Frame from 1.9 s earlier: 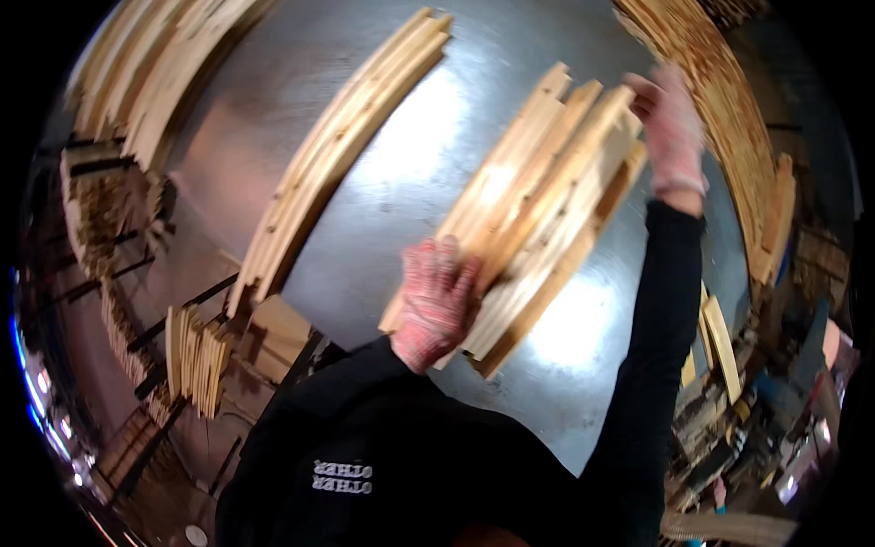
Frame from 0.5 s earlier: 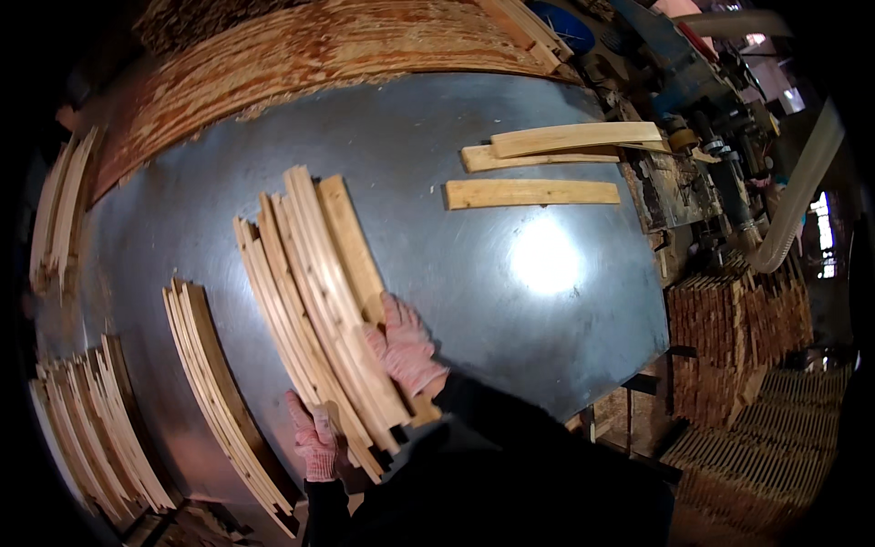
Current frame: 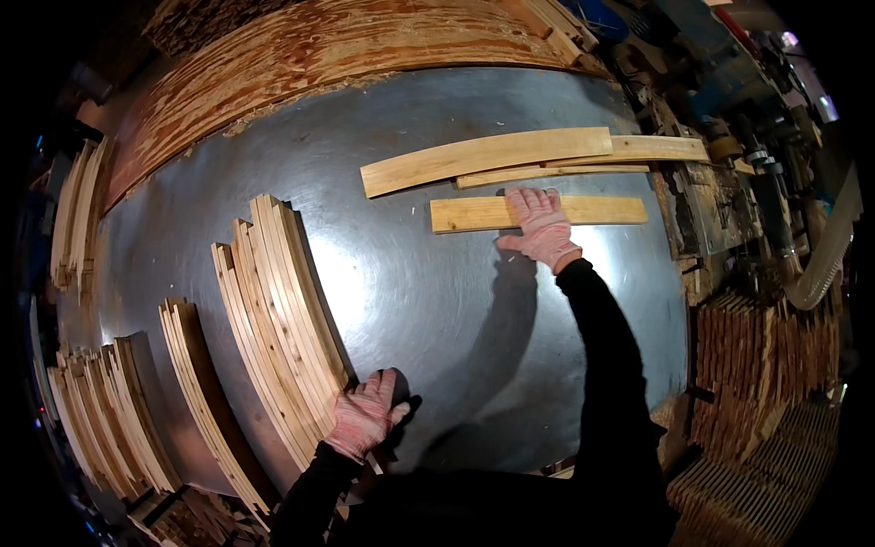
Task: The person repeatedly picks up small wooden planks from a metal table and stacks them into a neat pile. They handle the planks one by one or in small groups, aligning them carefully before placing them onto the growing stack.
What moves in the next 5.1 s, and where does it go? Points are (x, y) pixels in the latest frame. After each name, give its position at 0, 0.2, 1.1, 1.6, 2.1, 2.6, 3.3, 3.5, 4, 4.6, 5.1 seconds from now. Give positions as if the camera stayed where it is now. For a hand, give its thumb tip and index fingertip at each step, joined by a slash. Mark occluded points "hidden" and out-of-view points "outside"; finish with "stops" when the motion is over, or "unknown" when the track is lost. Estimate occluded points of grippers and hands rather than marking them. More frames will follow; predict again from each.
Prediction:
large bundle of wooden planks: (280, 328) (281, 331) (284, 352) (284, 352) (284, 352) (284, 352) (284, 352) (284, 352) (284, 352) (284, 352) (323, 350)
small bundle of wooden planks: (208, 403) (208, 403) (208, 403) (208, 403) (208, 403) (208, 403) (208, 403) (208, 403) (208, 403) (208, 403) (229, 388)
short wooden plank: (537, 212) (510, 244) (349, 300) (339, 331) (319, 340) hidden hidden hidden hidden hidden hidden
pale wooden plank: (485, 153) (485, 153) (416, 251) (401, 309) (334, 342) hidden hidden hidden hidden hidden hidden
yellowish wooden plank: (547, 172) (547, 172) (547, 172) (547, 172) (547, 172) (547, 172) (547, 172) (547, 172) (368, 373) (454, 224) (414, 317)
short wooden plank: (643, 148) (643, 148) (643, 148) (643, 148) (589, 322) (320, 321) (340, 327) hidden hidden hidden hidden
pair of knotty wooden planks: hidden hidden (551, 181) (551, 181) (551, 181) (551, 181) (486, 316) (441, 328) (123, 463) (194, 391) (195, 421)
left hand: (410, 408)/(388, 370) (426, 393)/(398, 358) (397, 363)/(371, 358) (378, 383)/(342, 356) (375, 408)/(354, 371) (400, 405)/(378, 364) (373, 393)/(368, 362) (398, 400)/(375, 362) (298, 412)/(237, 383) (274, 456)/(235, 438) (284, 451)/(224, 441)
right hand: (488, 245)/(500, 193) (472, 261)/(478, 224) (447, 292)/(454, 279) (387, 332)/(409, 300) (559, 337)/(564, 288) (295, 254)/(322, 233) (541, 292)/(518, 248) (549, 319)/(536, 266) (264, 326)/(261, 252) (413, 253)/(419, 214) (358, 299)/(390, 295)

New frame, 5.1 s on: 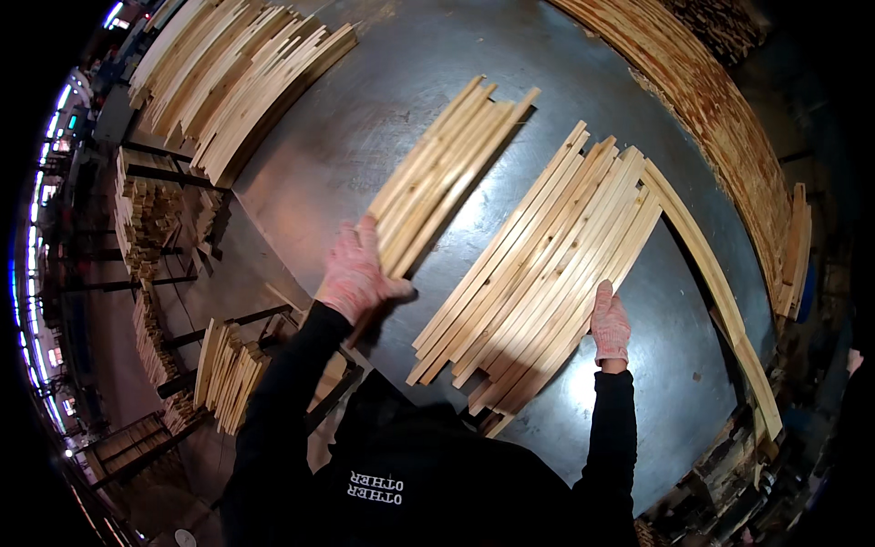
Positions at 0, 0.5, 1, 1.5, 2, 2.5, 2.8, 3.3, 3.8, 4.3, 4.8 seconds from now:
large bundle of wooden planks: (540, 273) (538, 248) (538, 248) (538, 248) (538, 248) (538, 248) (538, 248) (526, 238) (465, 186) (453, 138) (450, 35)
small bundle of wooden planks: (431, 191) (382, 164) (381, 177) (141, 183) (106, 239) (126, 241) hidden hidden hidden hidden hidden
left hand: (406, 288)/(360, 215) (344, 226)/(335, 167) (350, 227)/(345, 176) (133, 220)/(143, 196) (115, 240)/(105, 257) (132, 238)/(128, 241) (129, 204)/(131, 200) (289, 172)/(326, 156) (411, 177)/(419, 144) (424, 96)/(439, 76) outside
right hand: (604, 282)/(601, 297) (550, 254)/(574, 228) (378, 186)/(406, 168) (201, 162)/(227, 120) (142, 181)/(149, 164) (143, 186)/(146, 175) (157, 171)/(159, 157) (531, 335)/(558, 358) (491, 227)/(522, 242) (501, 126)/(534, 117) outside

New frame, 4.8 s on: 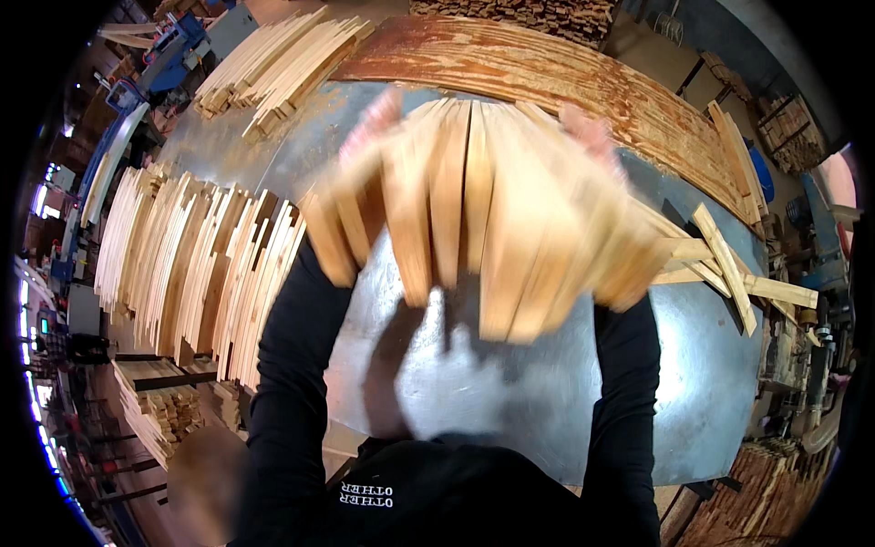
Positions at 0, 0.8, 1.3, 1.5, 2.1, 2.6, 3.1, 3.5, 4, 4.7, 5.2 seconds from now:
large bundle of wooden planks: (479, 205) (445, 319) (328, 293) (333, 289) (332, 332) stops
handful of wooden planks: hidden hidden hidden hidden hidden (706, 255) (706, 255) (643, 243) (553, 315) (474, 328) (455, 317)
knotty wooden plank: hidden hidden hidden hidden hidden hidden hidden (720, 270) (681, 248) (650, 249) (518, 381)
tan wooden plank: hidden hidden hidden hidden hidden hidden hidden hidden (614, 263) (546, 321) (546, 321)
left hand: (353, 121)/(396, 110) (405, 315)/(378, 293) (372, 368)/(347, 328) (361, 373)/(350, 332) (689, 214)/(678, 184) (657, 312)/(639, 300) (666, 290)/(662, 240) (617, 292)/(605, 258) (549, 402)/(526, 380) (466, 389)/(510, 377) (432, 383)/(462, 369)
right hand: (584, 138)/(546, 124) (482, 304)/(508, 285) (365, 368)/(367, 336) (528, 320)/(532, 292) (700, 303)/(696, 297) (679, 296)/(673, 293) (693, 264)/(700, 274) (671, 278)/(678, 289) (660, 253)/(664, 219) (641, 175)/(628, 179) (512, 346)/(502, 351)

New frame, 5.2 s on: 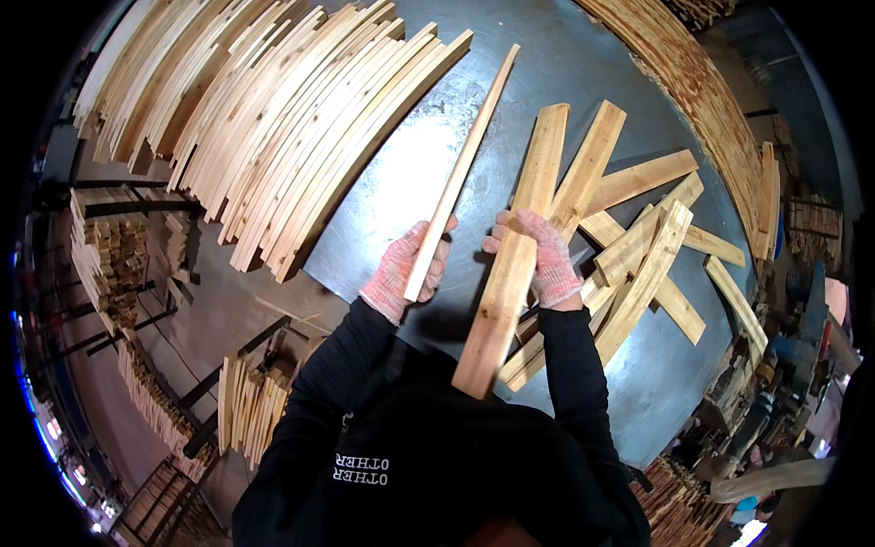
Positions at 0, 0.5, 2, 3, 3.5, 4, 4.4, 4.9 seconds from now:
handful of wooden planks: (462, 171) (463, 182) (448, 181) (455, 182) (449, 180) (619, 111) (607, 158) (518, 183)
knotty wooden plank: (517, 253) (484, 199) (496, 198) (483, 185) (512, 189) stops
tan wooden plank: (585, 171) (585, 171) (526, 181) hidden hidden hidden hidden hidden
pale knotty wooden plank: (649, 280) (649, 280) (649, 280) (649, 280) (649, 280) (669, 303) (680, 212) (629, 209)
left hand: (417, 222)/(455, 221) (417, 243)/(405, 246) (418, 238)/(446, 250) (439, 256)/(430, 234) (445, 291)/(439, 262) (581, 189)/(578, 140) (587, 213)/(585, 156) (486, 245)/(494, 257)
right hand: (525, 212)/(510, 215) (468, 176)/(490, 168) (489, 285)/(524, 259) (438, 254)/(475, 223) (464, 263)/(489, 236) (625, 312)/(657, 325) (608, 227)/(660, 229) (646, 284)/(671, 231)

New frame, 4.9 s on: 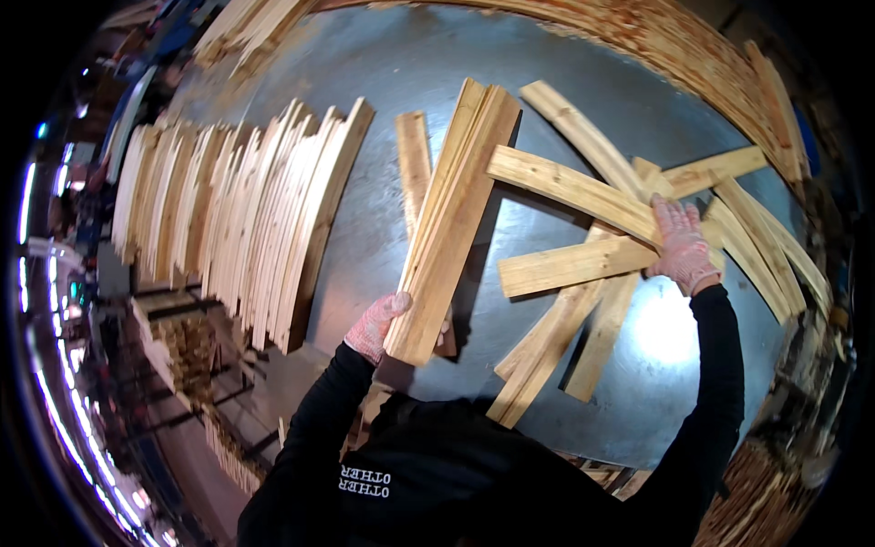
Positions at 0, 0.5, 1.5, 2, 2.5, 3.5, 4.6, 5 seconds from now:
handful of wooden planks: (451, 219) (403, 234) (348, 242) (365, 194) (408, 210) (446, 206) (545, 229) (526, 221)
pale knotty wooden plank: (581, 194) (580, 190) (375, 295) stops
golden wooden plank: hidden (530, 371) (578, 316) (580, 280) (570, 242) stops
pale wooden plank: hidden hidden (551, 300) (551, 300) (594, 257) (594, 11) stops
tan wooden plank: hidden hidden (611, 289) (611, 289) (611, 289) (641, 236) hidden hidden
knotty wooden plank: (711, 170) (711, 170) (711, 170) (711, 170) (711, 170) (711, 170) (707, 161) (664, 203)
light wooden plank: hidden (568, 236) (427, 223) stops
left hand: (402, 297)/(441, 299) (412, 324)/(395, 290) (352, 342)/(326, 301) (361, 297)/(352, 264) (383, 300)/(390, 288) (407, 310)/(418, 286) (540, 323)/(534, 310) (499, 304)/(484, 290)
right hand: (654, 268)/(659, 194) (578, 249)/(582, 227) (536, 377)/(560, 352) (571, 360)/(544, 323) (529, 343)/(532, 326) (633, 333)/(670, 313) (666, 182)/(688, 189) (652, 283)/(639, 243)

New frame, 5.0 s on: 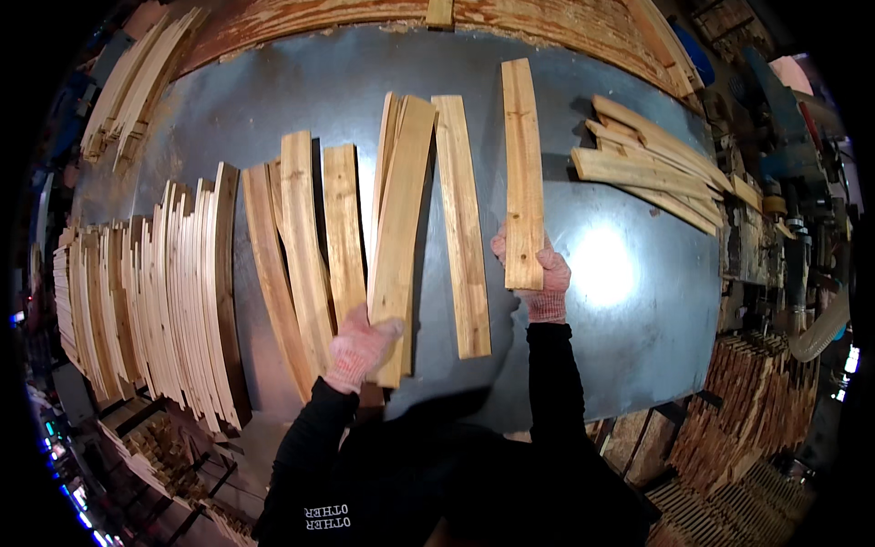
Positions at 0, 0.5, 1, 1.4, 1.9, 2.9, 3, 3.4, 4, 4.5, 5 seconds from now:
handful of wooden planks: (399, 232) (413, 233) (240, 300) (254, 331) (254, 331) (258, 298) (264, 291) (272, 309) (195, 334) (149, 324) (151, 350)
reddish wooden plank: (271, 273) (271, 273) (271, 273) (271, 273) (271, 273) (271, 273) (271, 273) (271, 273) (280, 298) (281, 281) (233, 335)
pale knotty wooden plank: (344, 232) (344, 232) (344, 232) (344, 232) (344, 232) (344, 232) (344, 232) (330, 277) (342, 264) (342, 264) (325, 263)
golden wooden plank: (462, 226) (489, 199) (393, 218) (390, 224) (406, 241) (397, 250) stops
knotty wooden plank: (522, 171) (457, 222) (352, 254) (341, 260) (368, 267) (369, 265) (369, 265) (369, 265) hidden hidden hidden
light wooden plank: (305, 253) (305, 253) (305, 253) (305, 253) (306, 275) (399, 229) (326, 280) (271, 317) hidden hidden hidden
left hand: (399, 321)/(382, 311) (427, 318)/(384, 292) (286, 390)/(246, 378) (320, 390)/(278, 368) (354, 363)/(308, 335) (295, 375)/(268, 375) (301, 373)/(276, 374) (303, 374)/(265, 364) (234, 418)/(215, 398) (180, 382)/(161, 378) (258, 374)/(278, 358)
right hand: (541, 249)/(519, 214) (452, 333)/(486, 291) (382, 353)/(407, 301) (359, 342)/(392, 284) (397, 339)/(427, 281) (419, 340)/(425, 322) (358, 371)/(368, 354) (325, 379)/(322, 335) (308, 343)/(315, 293) (301, 335)/(302, 291) (292, 338)/(315, 296)

